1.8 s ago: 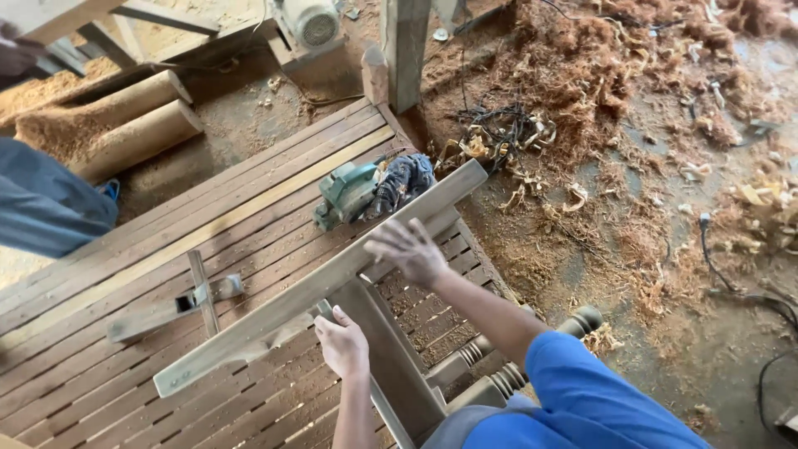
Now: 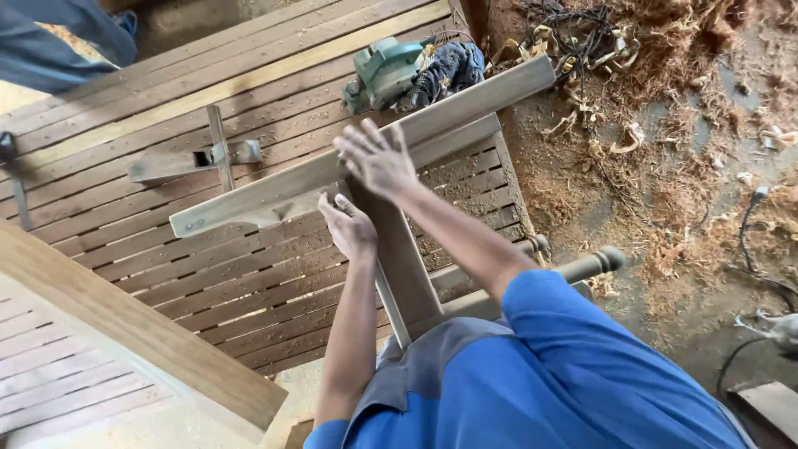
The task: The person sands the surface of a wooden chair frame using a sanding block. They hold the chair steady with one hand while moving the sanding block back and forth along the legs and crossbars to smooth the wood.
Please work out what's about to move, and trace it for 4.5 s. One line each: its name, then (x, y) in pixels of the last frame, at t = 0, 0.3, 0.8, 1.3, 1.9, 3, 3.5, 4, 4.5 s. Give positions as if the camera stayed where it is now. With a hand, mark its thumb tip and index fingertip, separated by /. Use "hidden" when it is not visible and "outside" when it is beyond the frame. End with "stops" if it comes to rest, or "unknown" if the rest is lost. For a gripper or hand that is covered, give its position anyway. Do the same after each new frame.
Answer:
wooden chair frame: (391, 243) (398, 239) (391, 240) (401, 239) (385, 241) (388, 239) (380, 227) stops
small brown sanding block: (370, 152) (515, 113) (528, 231) (525, 245) (461, 276) (396, 207) (412, 238) (406, 236) (391, 200)
left hand: (337, 195)/(327, 192) (397, 181)/(359, 153) (440, 206)/(419, 178) (437, 118)/(435, 84) (432, 298)/(442, 289) (406, 268)/(369, 245) (400, 266)/(363, 245) stops
right hand: (348, 154)/(345, 141) (492, 115)/(495, 91) (523, 233)/(522, 219) (515, 247)/(515, 234) (460, 282)/(451, 269) (373, 213)/(369, 185) (392, 247)/(387, 212) (385, 246)/(383, 212) (371, 209)/(369, 176)

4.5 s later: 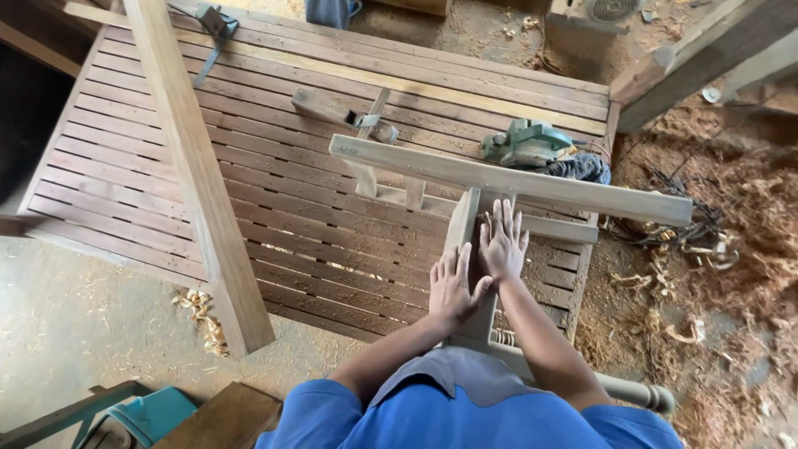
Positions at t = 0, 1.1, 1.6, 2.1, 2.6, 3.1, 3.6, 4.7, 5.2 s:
wooden chair frame: (480, 249) (481, 249) (485, 252) (481, 255) (481, 255) (481, 255) (481, 267) (481, 255) (481, 254)
small brown sanding block: (503, 231) (508, 199) (508, 301) (513, 291) (508, 305) (502, 312) (518, 333) (521, 318) (520, 318)
left hand: (490, 279)/(466, 244) (489, 275)/(461, 242) (489, 278)/(460, 242) (509, 327)/(512, 282) (495, 311)/(499, 306) (500, 311)/(496, 297) (514, 275)/(500, 226) (502, 315)/(496, 283) (500, 314)/(495, 283)
right hand: (483, 228)/(497, 203) (487, 194)/(504, 172) (489, 313)/(491, 278) (526, 288)/(511, 284) (527, 305)/(512, 289) (497, 316)/(500, 316) (511, 325)/(515, 332) stops

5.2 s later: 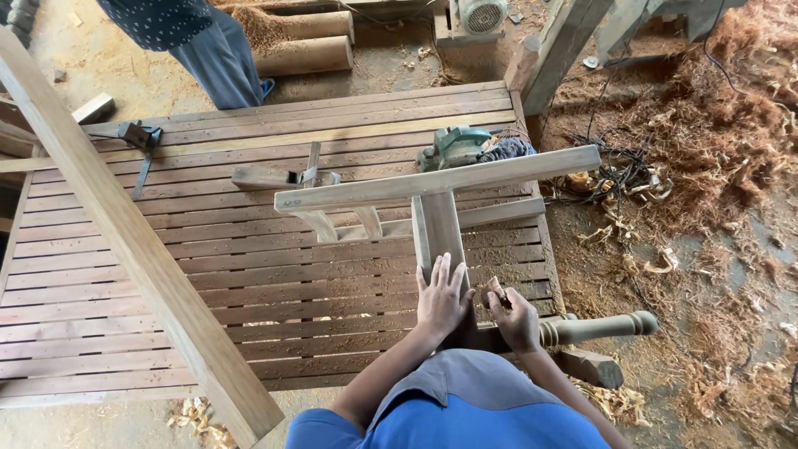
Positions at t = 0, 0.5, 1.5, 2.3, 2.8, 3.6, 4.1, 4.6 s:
small brown sanding block: (496, 291) (496, 289) (497, 289) (458, 252) (450, 236) (451, 240) (459, 267) (455, 251)
left hand: (476, 292)/(463, 267) (475, 292)/(463, 267) (474, 290)/(462, 267) (454, 277)/(428, 254) stops
right hand: (492, 294)/(500, 301) (492, 294)/(501, 302) (491, 293)/(499, 300) (436, 257)/(442, 252) (437, 244)/(429, 221) (437, 249)/(434, 220) (444, 284)/(438, 251) (439, 263)/(435, 234)

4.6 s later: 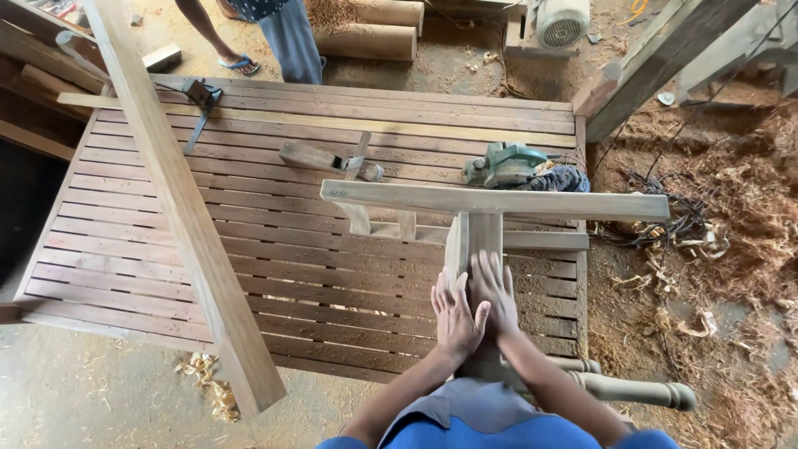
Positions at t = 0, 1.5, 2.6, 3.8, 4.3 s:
wooden chair frame: (480, 266) (480, 280) (482, 284) (491, 277) (482, 277)
small brown sanding block: (490, 277) (488, 359) (484, 285) (501, 226) (483, 265)
left hand: (488, 303)/(465, 275) (470, 312)/(453, 286) (528, 309)/(494, 258) (542, 236)/(506, 202) (530, 290)/(495, 244)
right hand: (471, 286)/(474, 256) (466, 358)/(468, 329) (592, 361)/(597, 341) (606, 371)/(594, 362) (598, 372)/(588, 364)

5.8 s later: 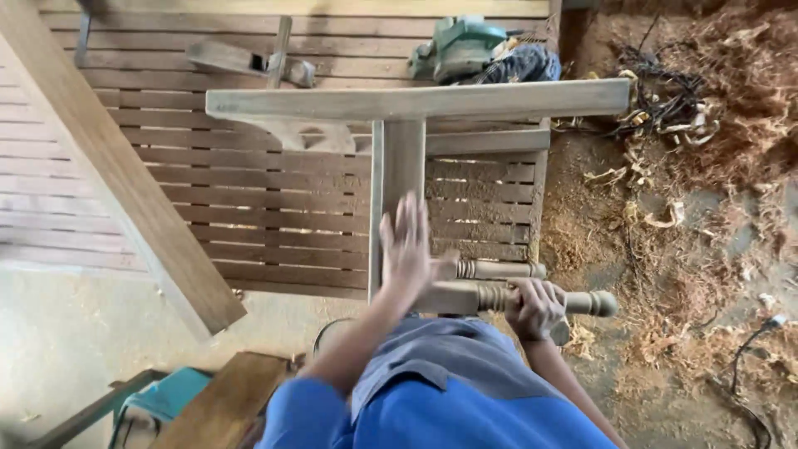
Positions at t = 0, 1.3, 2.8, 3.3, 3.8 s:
small brown sanding block: (407, 231) (368, 274) (366, 140) (373, 136) (374, 142)
left hand: (462, 251)/(422, 197) (355, 270)/(360, 263) (378, 135)/(363, 143) (398, 130)/(366, 139) (371, 130)/(365, 142)

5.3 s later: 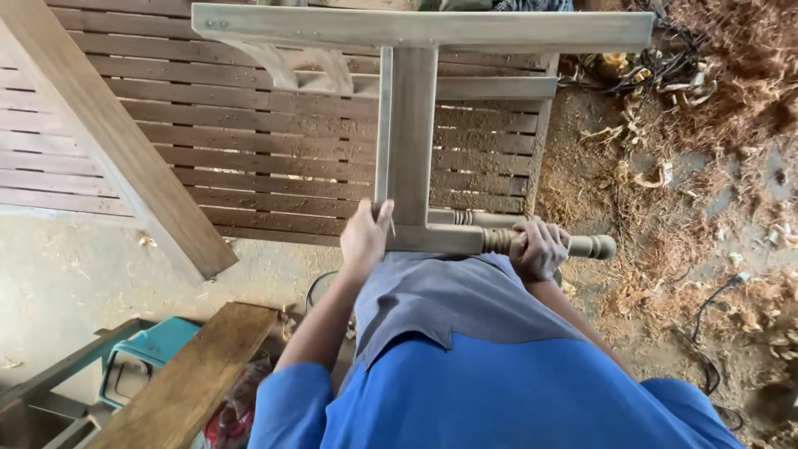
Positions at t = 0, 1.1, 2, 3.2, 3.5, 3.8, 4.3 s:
small brown sanding block: (384, 218) (382, 156) (401, 65) (518, 167) (540, 135) (462, 32) (462, 41)
left hand: (390, 200)/(378, 215) (384, 136)/(378, 152) (391, 56)/(388, 70) (466, 45)/outside (489, 141)/(496, 128) (400, 83)/(368, 51) (412, 83)/(375, 46)
right hand: (523, 232)/(516, 230) (522, 230)/(515, 228) (524, 229)/(519, 225) (529, 162)/(520, 157) (542, 132)/(538, 127) (454, 31)/(461, 33) (434, 39)/(437, 32)

